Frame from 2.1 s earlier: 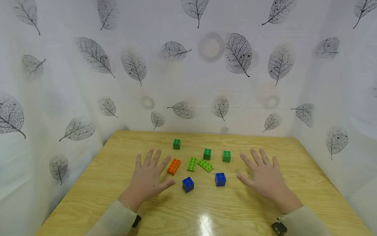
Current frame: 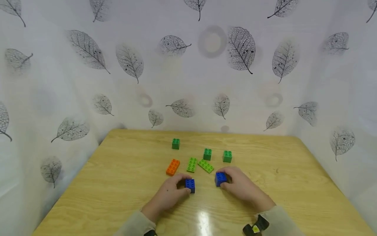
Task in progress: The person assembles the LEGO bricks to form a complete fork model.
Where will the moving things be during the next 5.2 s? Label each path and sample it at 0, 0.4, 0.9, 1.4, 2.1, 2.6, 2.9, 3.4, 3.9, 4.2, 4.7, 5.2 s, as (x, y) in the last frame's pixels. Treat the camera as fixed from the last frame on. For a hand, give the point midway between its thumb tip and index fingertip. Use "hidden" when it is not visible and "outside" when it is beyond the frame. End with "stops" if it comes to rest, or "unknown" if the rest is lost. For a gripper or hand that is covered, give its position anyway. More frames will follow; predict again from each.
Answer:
blue square brick: (221, 179) (220, 179) (220, 179) (218, 180) (207, 180) (197, 182) (195, 182) (192, 182) stops
right hand: (218, 178) (218, 177) (218, 177) (215, 178) (206, 178) (196, 180) (194, 181) (191, 181) (191, 179) stops

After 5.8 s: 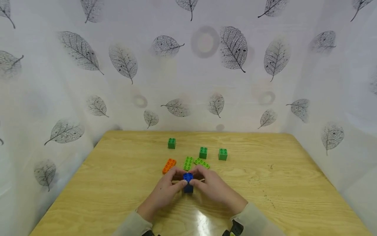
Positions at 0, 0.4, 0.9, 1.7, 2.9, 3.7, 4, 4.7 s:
blue square brick: (188, 189) (187, 188) (187, 189) (186, 188) (153, 176) (141, 167) stops
blue square brick: (188, 180) (187, 179) (187, 180) (186, 180) (151, 168) (139, 160) stops
left hand: (187, 176) (186, 175) (186, 176) (185, 178) (148, 166) (136, 159) (136, 157) (168, 162)
right hand: (189, 177) (189, 178) (188, 179) (190, 178) (191, 188) (191, 188) (191, 188) (195, 181)

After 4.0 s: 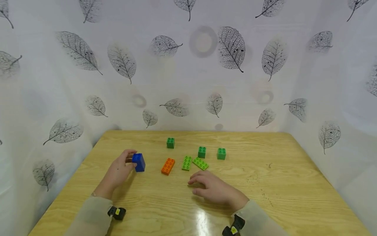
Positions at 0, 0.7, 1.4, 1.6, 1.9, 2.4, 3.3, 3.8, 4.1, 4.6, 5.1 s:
lime green flat plate: (187, 163) (187, 163) (187, 163) (186, 165) (186, 171) (183, 173) (189, 185) (190, 188) stops
lime green flat plate: (200, 164) (200, 164) (200, 164) (201, 164) (201, 164) (201, 164) (204, 172) (208, 186) stops
left hand: (135, 157) (166, 161) (190, 170) (189, 171) (184, 176) (180, 174) (185, 187) stops
right hand: (190, 187) (194, 181) (207, 165) (206, 164) (204, 165) (203, 166) (208, 172) (211, 184) stops

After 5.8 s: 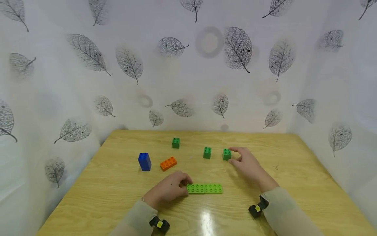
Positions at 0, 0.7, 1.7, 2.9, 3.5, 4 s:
green square brick: (227, 154) (227, 155) (224, 167) (219, 184) stops
right hand: (229, 154) (226, 153) (223, 165) (218, 182) stops

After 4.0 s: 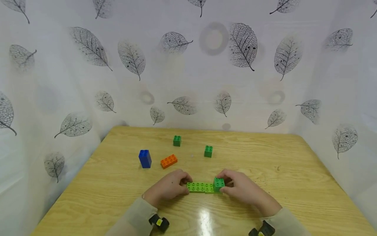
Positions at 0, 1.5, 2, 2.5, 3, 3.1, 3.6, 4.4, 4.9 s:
green square brick: (208, 151) (208, 151) (208, 151) (208, 151) (208, 151) (208, 151) (209, 151) (212, 158) (212, 164)
right hand: (217, 184) (217, 184) (216, 179) (217, 158) (214, 151) (213, 150) (208, 149) (212, 156) (212, 162)

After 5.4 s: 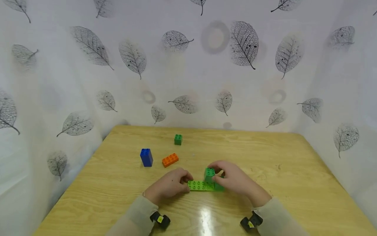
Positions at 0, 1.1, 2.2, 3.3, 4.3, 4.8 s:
green square brick: (209, 176) (206, 184) stops
right hand: (209, 173) (205, 183) stops

